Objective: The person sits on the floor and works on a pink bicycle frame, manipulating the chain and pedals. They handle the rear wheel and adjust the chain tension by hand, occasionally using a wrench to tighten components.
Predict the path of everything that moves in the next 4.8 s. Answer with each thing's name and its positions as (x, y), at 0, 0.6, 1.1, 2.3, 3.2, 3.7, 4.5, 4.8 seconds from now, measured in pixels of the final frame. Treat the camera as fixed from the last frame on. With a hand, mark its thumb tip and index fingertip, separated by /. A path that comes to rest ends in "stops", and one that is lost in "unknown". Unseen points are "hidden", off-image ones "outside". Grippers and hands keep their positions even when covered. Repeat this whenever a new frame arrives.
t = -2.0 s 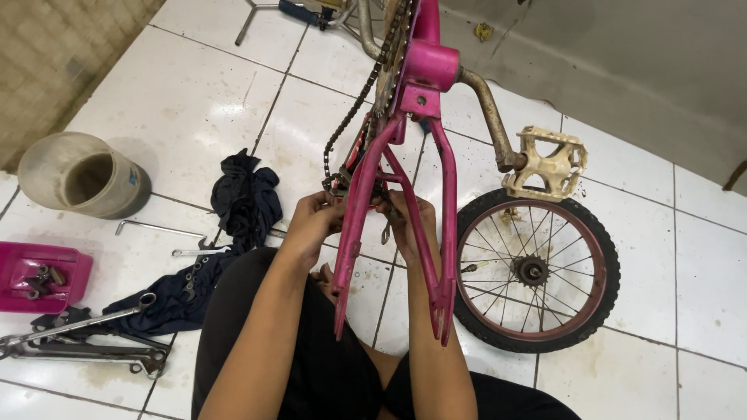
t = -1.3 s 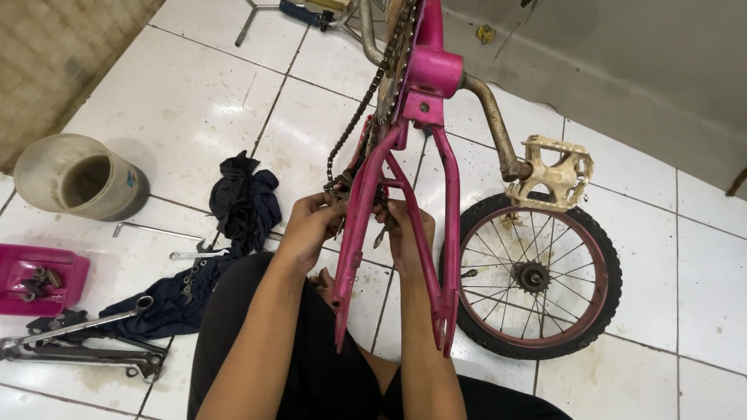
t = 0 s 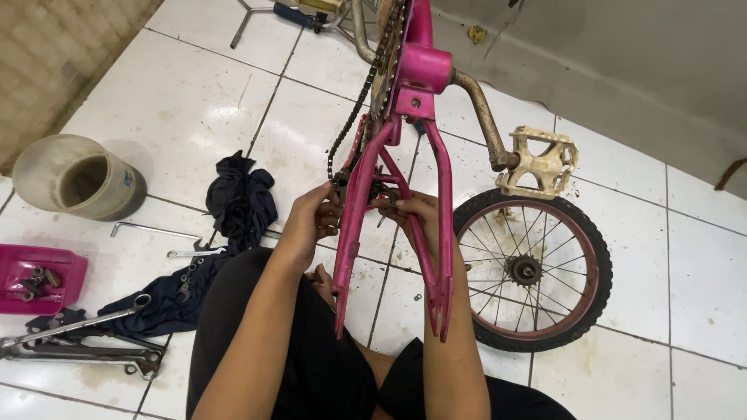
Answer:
left hand: (330, 184)/(339, 206) (350, 214)/(353, 214) (330, 201)/(348, 211) (327, 171)/(326, 176) (360, 200)/(356, 185) (383, 195)/(376, 196) (345, 206)/(348, 191) (343, 204)/(348, 194)
right hand: (394, 203)/(384, 193) (390, 203)/(383, 197) (385, 210)/(387, 194) (397, 215)/(392, 201) (393, 215)/(388, 194) (397, 196)/(386, 190) (357, 213)/(348, 210) (348, 215)/(340, 231)

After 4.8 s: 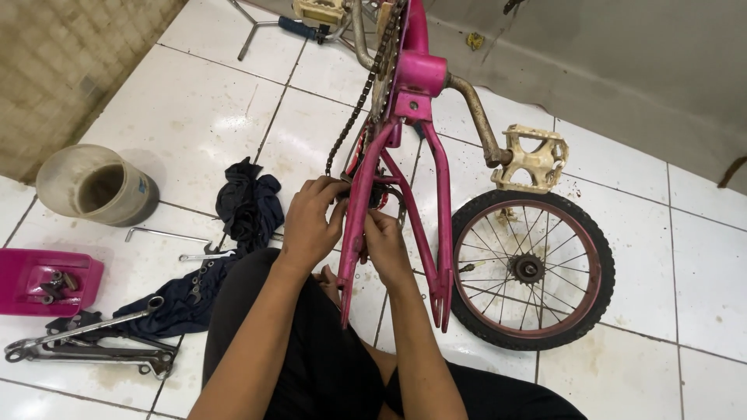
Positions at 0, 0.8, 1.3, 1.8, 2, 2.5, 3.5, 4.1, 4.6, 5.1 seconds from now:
rusty bicycle chain: (353, 117) (354, 118) (359, 131) (360, 135) (362, 134) (361, 131) (344, 120) (358, 135) (350, 154) (363, 145)
left hand: (348, 199)/(353, 189) (354, 233)/(347, 227) (354, 272)/(360, 244) (340, 294)/(360, 266) (333, 284)/(349, 255) (332, 219)/(329, 219) (365, 208)/(339, 200) (335, 230)/(342, 226) (340, 321)/(351, 264) (350, 293)/(355, 257)
right hand: (352, 210)/(345, 226) (360, 211)/(350, 220) (364, 212)/(356, 218) (366, 212)/(359, 227) (365, 212)/(358, 228) (363, 210)/(357, 226) (365, 210)/(359, 194) (358, 225)/(357, 215) (359, 240)/(358, 217) (349, 244)/(358, 214)

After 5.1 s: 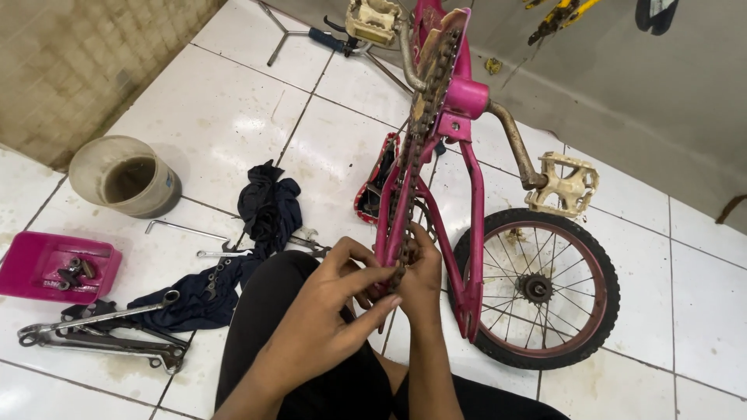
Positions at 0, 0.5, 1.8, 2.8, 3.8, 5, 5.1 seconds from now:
small metal nut: (443, 309) (443, 309) (443, 309) (447, 300) (446, 290) (497, 264) (496, 254)
left hand: (397, 301)/(402, 267) (362, 214)/(362, 213) (376, 220)/(388, 217) (365, 235)/(371, 234) (429, 303)/(430, 294) (406, 311)/(406, 310) (382, 307)/(383, 303)
right hand: (378, 254)/(388, 225) (376, 249)/(380, 241) (450, 220)/(435, 221) (449, 313)/(440, 304) (447, 303)/(441, 296) (484, 265)/(486, 254) (484, 253)/(487, 244)

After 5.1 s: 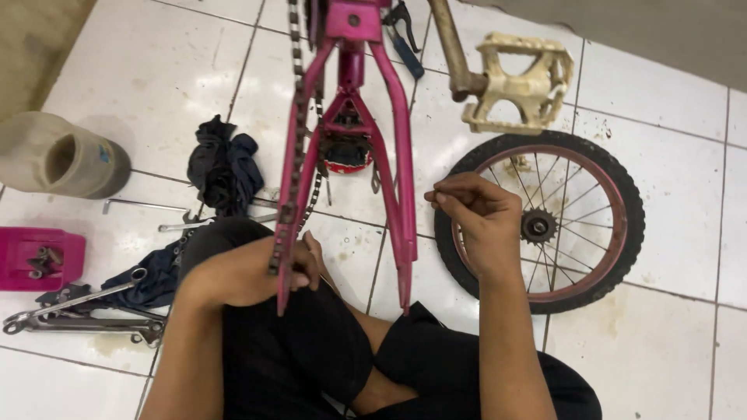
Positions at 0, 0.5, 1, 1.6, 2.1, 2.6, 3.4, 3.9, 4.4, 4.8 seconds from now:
metal brake caliper: (353, 142) (333, 138) (344, 139) (345, 140) (340, 138) (337, 138) (364, 146) stops
small metal nut: (431, 197) (329, 109) hidden hidden hidden hidden hidden hidden hidden hidden
left hand: (311, 272)/(319, 266) (320, 127)/(321, 107) (335, 118)/(325, 113) (332, 114)/(321, 114) (335, 115)/(323, 114) (323, 116)/(320, 111) (342, 160)/(337, 157) (350, 146)/(348, 150) (344, 146)/(339, 150) (352, 146)/(345, 149)
right hand: (432, 195)/(435, 184) (346, 121)/(350, 109) (346, 123)/(344, 112) (345, 124)/(350, 105) (345, 124)/(339, 104) (338, 122)/(332, 108) (343, 119)/(340, 108) stops

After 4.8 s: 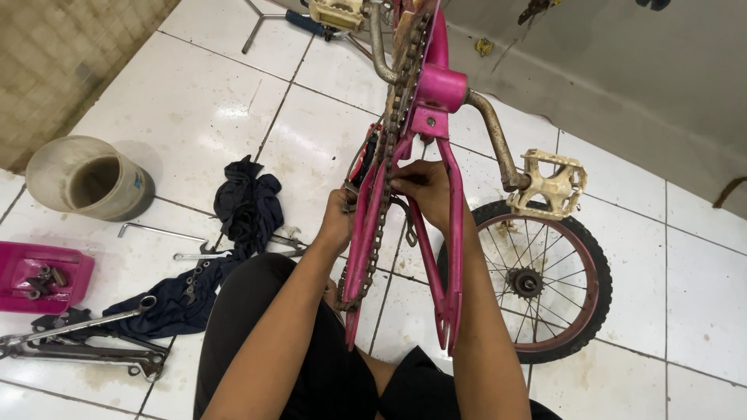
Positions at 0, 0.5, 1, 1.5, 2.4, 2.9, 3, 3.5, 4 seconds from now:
right hand: (387, 183)/(388, 173) (383, 186)/(390, 174) (411, 191)/(400, 171) (399, 184)/(388, 179) (393, 168)/(386, 178) (388, 182)/(393, 166) (388, 186)/(393, 165) stops

